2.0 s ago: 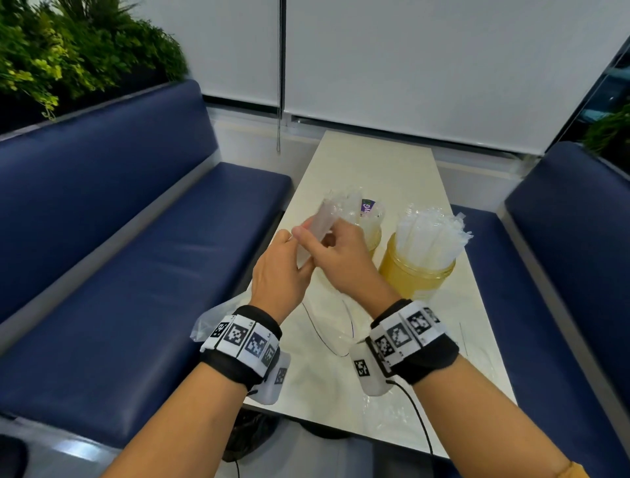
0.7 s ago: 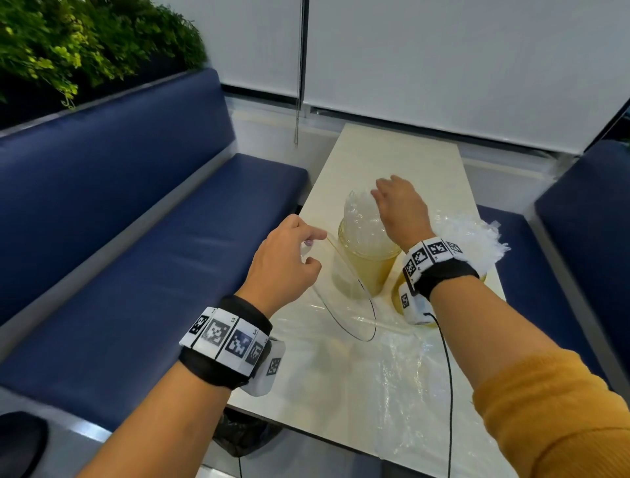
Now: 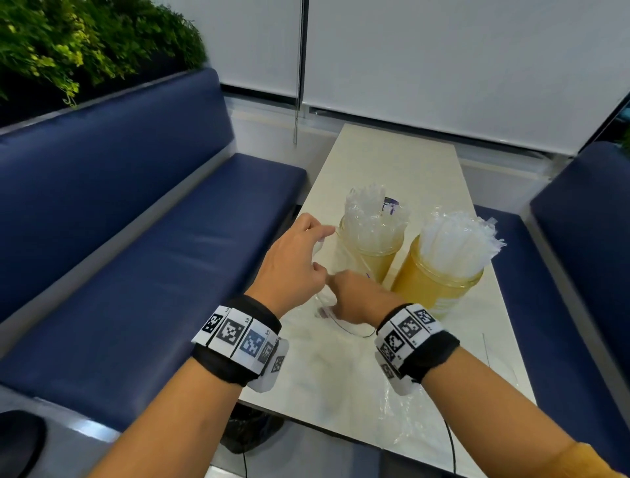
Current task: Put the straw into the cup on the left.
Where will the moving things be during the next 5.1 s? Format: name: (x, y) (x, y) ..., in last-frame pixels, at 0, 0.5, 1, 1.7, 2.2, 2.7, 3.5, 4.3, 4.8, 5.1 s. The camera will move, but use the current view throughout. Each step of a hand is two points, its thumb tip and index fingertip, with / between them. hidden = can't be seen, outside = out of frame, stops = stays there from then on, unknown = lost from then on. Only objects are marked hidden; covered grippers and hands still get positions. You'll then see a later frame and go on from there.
thick bunch of clear wrapped straws: hidden hidden hidden (339, 276) (335, 257) (322, 227) (452, 86) (390, 168) (392, 175) (383, 174)
clear zip bag with blue seal: (321, 299) (330, 301) (332, 306) (323, 325) (328, 328) (314, 314) (329, 293) (329, 270) (330, 268) (335, 277)
left hand: (318, 261)/(334, 226) (320, 276)/(345, 244) (355, 319)/(343, 257) (359, 292)/(337, 280) (357, 273)/(340, 269) (342, 246)/(332, 229) (316, 277)/(325, 245) (302, 274)/(325, 222) (305, 268)/(325, 220) (306, 271)/(327, 227)
right hand: (317, 311)/(320, 283) (345, 320)/(336, 295) (368, 318)/(351, 288) (344, 270)/(331, 247) (315, 192)/(324, 221) (288, 225)/(316, 202) (429, 72)/(443, 60) (370, 167)/(380, 151) (370, 171)/(397, 149) (366, 141)/(377, 114)

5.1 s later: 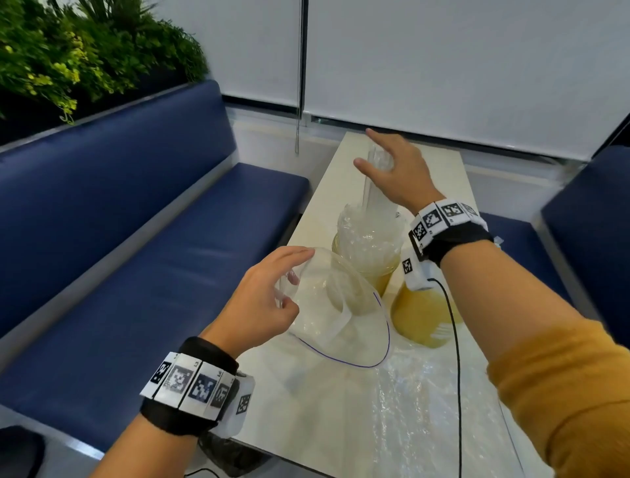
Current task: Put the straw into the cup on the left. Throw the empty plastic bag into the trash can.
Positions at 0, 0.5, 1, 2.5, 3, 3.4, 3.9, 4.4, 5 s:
clear zip bag with blue seal: (323, 307) (321, 306) (320, 307) (346, 327) (326, 285) (367, 355) (418, 351) (430, 406) (430, 423)
flat crinkled clear plastic bag: (433, 412) (433, 412) (433, 412) (433, 412) (433, 412) (433, 412) (433, 412) (433, 412) (434, 447)
left hand: (293, 301)/(315, 253) (292, 296)/(316, 251) (290, 293)/(315, 252) (338, 272)/(356, 232) (331, 334)/(354, 315) (301, 294)/(308, 318) (317, 296)/(326, 319) (387, 379)/(382, 376) (367, 397)/(382, 384)
right hand: (359, 159)/(370, 129) (368, 196)/(365, 186) (353, 194)/(359, 184) (378, 225)/(367, 284) (411, 274)/(373, 298) (479, 314)/(452, 329) (559, 372)/(558, 431) (514, 412)/(507, 382) (493, 436)/(518, 405)

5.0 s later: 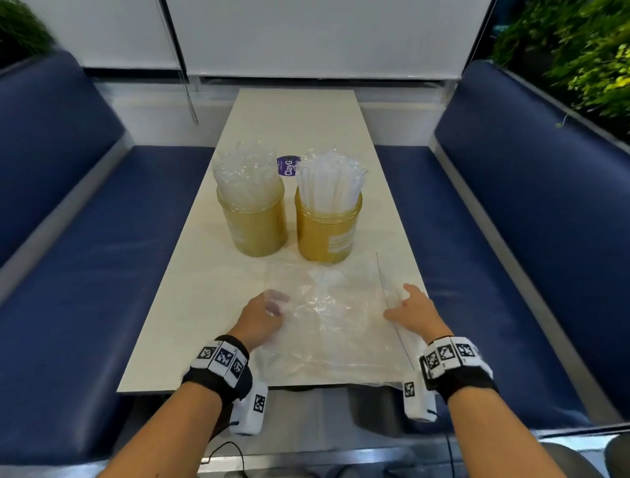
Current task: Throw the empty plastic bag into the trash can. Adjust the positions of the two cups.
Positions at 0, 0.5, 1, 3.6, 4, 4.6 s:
clear zip bag with blue seal: (337, 320) (311, 292) (298, 305) hidden hidden hidden
flat crinkled clear plastic bag: (337, 335) (309, 316) (289, 315) hidden hidden hidden
left hand: (280, 318)/(290, 302) (252, 272)/(261, 264) (197, 226)/(211, 223) unknown
right hand: (386, 314)/(405, 286) (365, 296)/(359, 279) (388, 287)/(350, 294) unknown

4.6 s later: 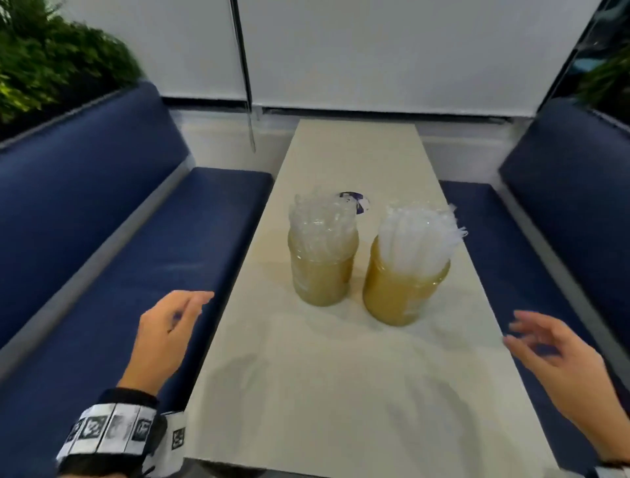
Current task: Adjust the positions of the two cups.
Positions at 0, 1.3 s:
yellow cup of clear straws: (322, 264) (336, 220)
yellow cup of white straws: (404, 281) (389, 228)

